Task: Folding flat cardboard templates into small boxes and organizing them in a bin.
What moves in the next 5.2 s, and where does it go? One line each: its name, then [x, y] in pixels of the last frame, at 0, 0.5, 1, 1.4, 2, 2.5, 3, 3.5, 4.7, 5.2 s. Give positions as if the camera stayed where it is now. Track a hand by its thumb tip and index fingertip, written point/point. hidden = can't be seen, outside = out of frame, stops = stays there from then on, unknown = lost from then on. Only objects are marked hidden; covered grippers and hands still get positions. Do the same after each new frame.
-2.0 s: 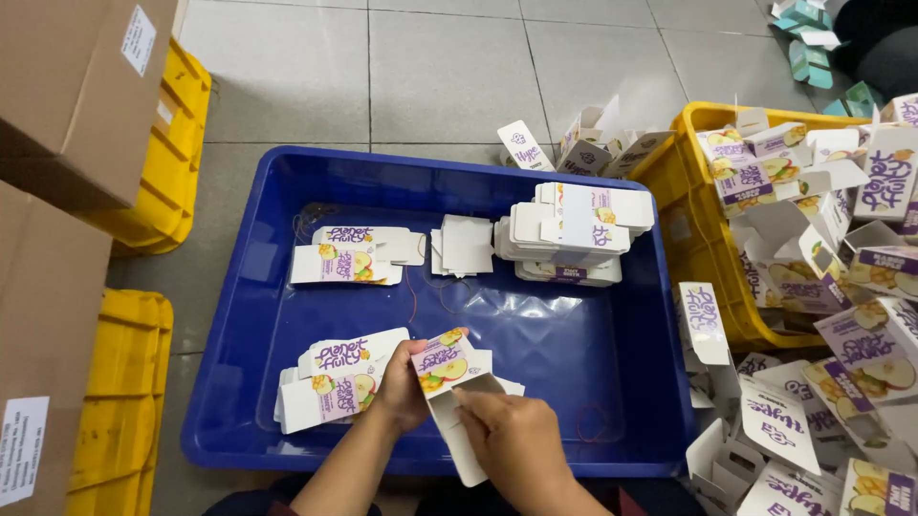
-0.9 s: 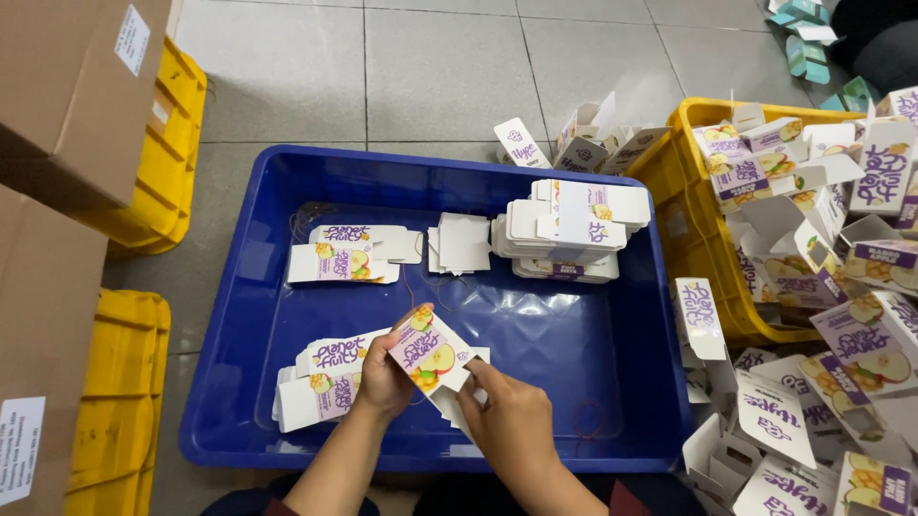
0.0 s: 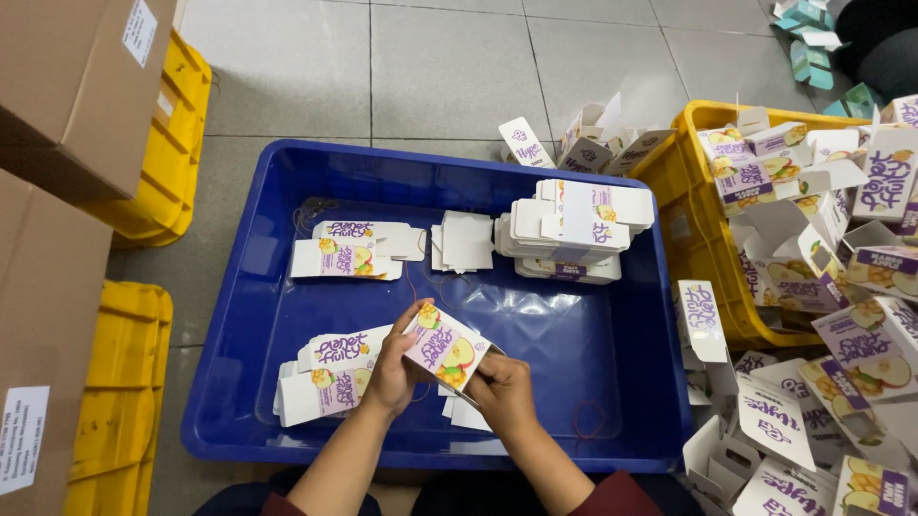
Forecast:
white and purple fruit-print carton: [449, 351] [450, 342] [728, 365] outside [804, 363] [773, 377] stops
white and purple fruit-print carton: [333, 381] [333, 381] [333, 381] [333, 381] [333, 381] [333, 381] [333, 381] [336, 382] [442, 382] [427, 399]
left hand: [414, 341]/[429, 300] [392, 314]/[432, 302] [415, 487]/[405, 392] [420, 469]/[413, 381] [427, 469]/[414, 381] [430, 464]/[417, 378] [424, 468]/[418, 381] [421, 464]/[413, 404] [438, 432]/[433, 371] [426, 440]/[418, 389]
right hand: [465, 374]/[455, 366] [462, 393]/[468, 385] [771, 439]/[780, 428] outside [817, 404]/[795, 381] outside outside/[553, 494] [398, 387]/[371, 326] [462, 430]/[472, 365] [473, 414]/[459, 396]

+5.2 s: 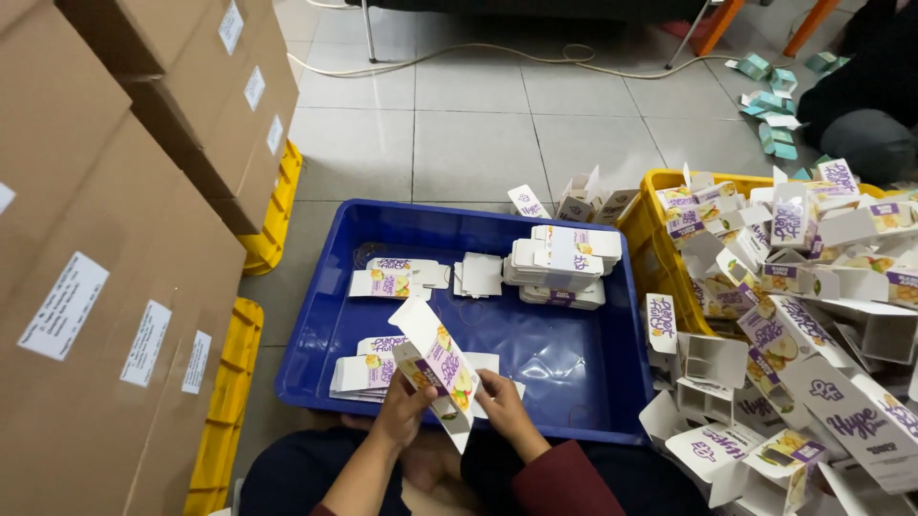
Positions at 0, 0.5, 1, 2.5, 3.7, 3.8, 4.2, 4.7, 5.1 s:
white and purple fruit-print carton: [438, 371] [443, 373] [440, 327] [462, 314] [454, 338] [453, 339] [450, 338] stops
left hand: [435, 393]/[431, 363] [430, 387]/[445, 364] [420, 335]/[444, 327] [472, 342]/[465, 298] [473, 348]/[459, 314] [472, 348]/[461, 310] [472, 347]/[466, 309] [467, 343]/[470, 312] [466, 346]/[468, 324]
right hand: [476, 393]/[464, 379] [445, 443]/[450, 413] [475, 390]/[479, 375] [486, 343]/[516, 303] [491, 333]/[484, 324] [490, 336]/[483, 326] [490, 337]/[484, 327] [475, 350]/[470, 331] [474, 352]/[468, 340]

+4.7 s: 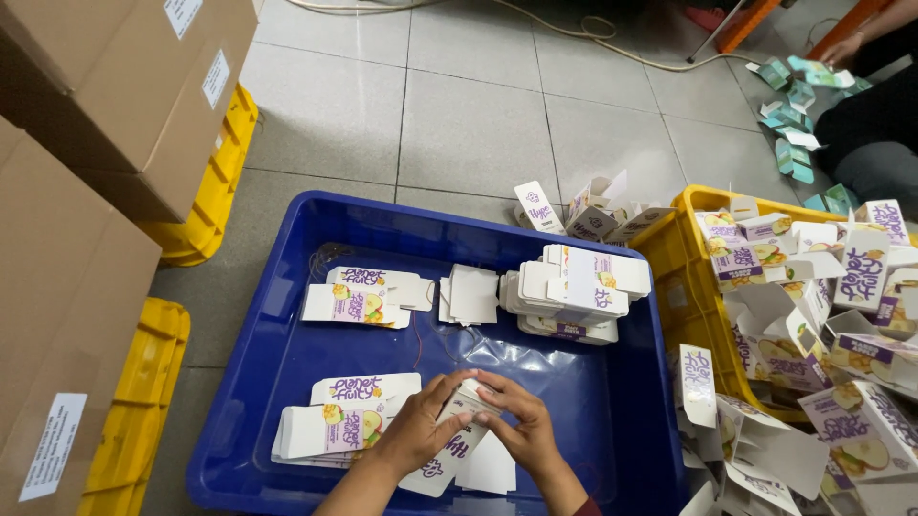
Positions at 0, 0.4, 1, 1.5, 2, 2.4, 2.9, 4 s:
white and purple fruit-print carton: [452, 431] [451, 434] [471, 419] [467, 385] [425, 363] [415, 366] [448, 414] [454, 426]
small white cardboard insert: [452, 437] [452, 437] [452, 437] [452, 437] [452, 437] [462, 409] [481, 401] [489, 400]
left hand: [469, 413]/[477, 371] [468, 415]/[472, 385] [465, 409]/[454, 345] [465, 407]/[456, 365] [407, 352]/[405, 343] [388, 347]/[405, 345] [441, 388]/[449, 380] [454, 404]/[456, 383]
right hand: [477, 418]/[474, 394] [475, 418]/[469, 404] [517, 385]/[475, 371] [513, 371]/[490, 368] [472, 496]/[449, 443] [479, 406]/[478, 375] [470, 428]/[480, 365] [474, 423]/[478, 379]

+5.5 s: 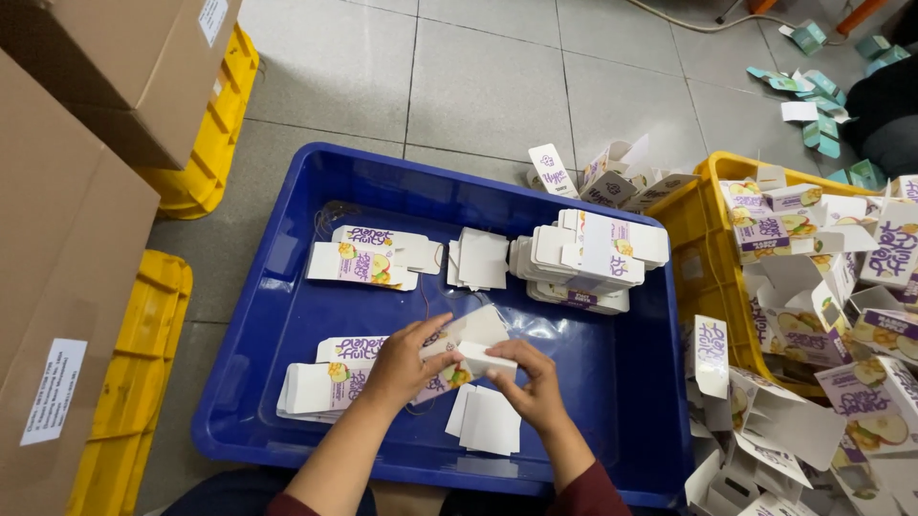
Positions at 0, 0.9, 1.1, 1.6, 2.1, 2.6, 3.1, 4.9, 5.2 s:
white and purple fruit-print carton: [448, 361] [467, 338] [464, 337] [458, 341] [468, 353] [477, 350] [479, 350] hidden hidden
small white cardboard insert: [486, 358] [508, 359] [501, 360] [489, 358] hidden hidden hidden hidden hidden
left hand: [460, 356]/[450, 315] [459, 365]/[445, 294] [454, 355]/[439, 289] [436, 324]/[432, 299] [450, 329]/[451, 314] [469, 356]/[453, 309] [471, 354]/[456, 306] [422, 467]/[402, 387] [425, 465]/[406, 386]
right hand: [487, 374]/[486, 357] [517, 352]/[495, 350] [505, 363]/[492, 350] [501, 370]/[495, 363] [491, 378]/[485, 369] [497, 369]/[493, 356] [500, 367]/[496, 356] unknown

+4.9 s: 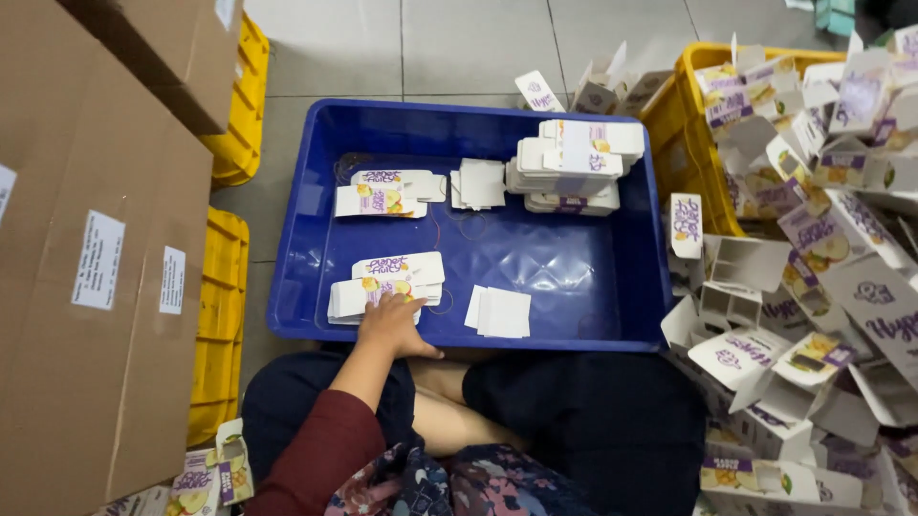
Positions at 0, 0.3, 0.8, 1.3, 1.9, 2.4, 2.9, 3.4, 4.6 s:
white and purple fruit-print carton: [384, 285] [384, 285] [384, 285] [384, 285] [384, 285] [416, 288] [463, 269] [456, 268] [476, 268]
small white cardboard insert: [505, 312] [505, 312] [505, 312] [505, 312] [505, 312] [516, 292] [514, 289] [513, 283] [523, 276]
left hand: [442, 357]/[422, 303] [445, 356]/[425, 303] [447, 356]/[427, 297] [423, 324]/[403, 278] [392, 331]/[392, 286] [409, 308]/[401, 281] [445, 282]/[454, 281] [449, 278]/[461, 269] [479, 281]/[442, 253]

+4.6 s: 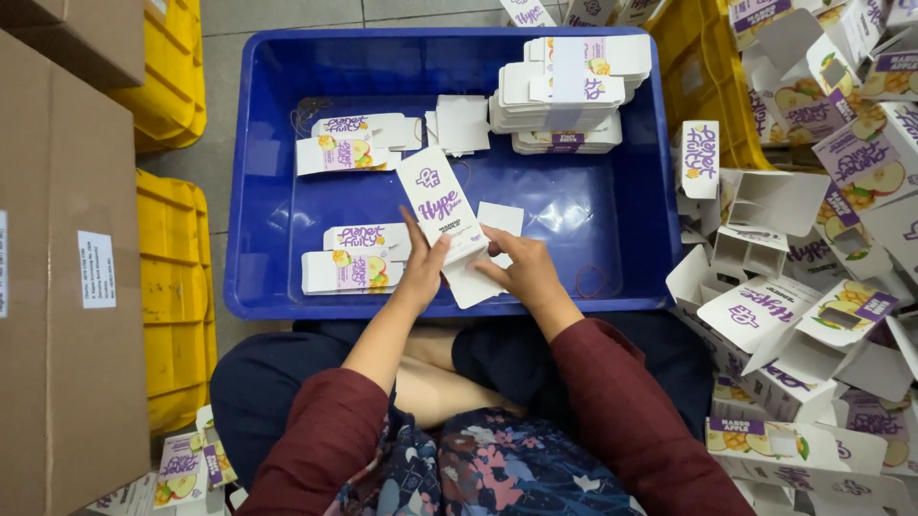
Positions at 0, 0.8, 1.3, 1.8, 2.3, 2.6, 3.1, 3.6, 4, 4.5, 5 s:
white and purple fruit-print carton: [445, 218] [468, 221] [455, 226] [438, 220] [443, 220] [446, 217] [445, 210] [450, 211] [452, 210] [473, 225] [482, 224]
left hand: [448, 234]/[406, 203] [463, 250]/[439, 205] [453, 244]/[442, 227] [436, 238]/[433, 228] [452, 256]/[437, 229] [454, 257]/[438, 226] [459, 265]/[443, 222] [482, 270]/[447, 225] [481, 258]/[446, 226] [491, 290]/[468, 239] [483, 282]/[443, 208]
right hand: [474, 264]/[482, 226] [485, 252]/[490, 207] [474, 260]/[469, 236] [463, 270]/[465, 233] [478, 264]/[485, 215] [479, 260]/[488, 219] [485, 253]/[491, 218] [486, 252]/[496, 226] [482, 257]/[494, 232] [490, 292]/[506, 190] [489, 290]/[498, 199]

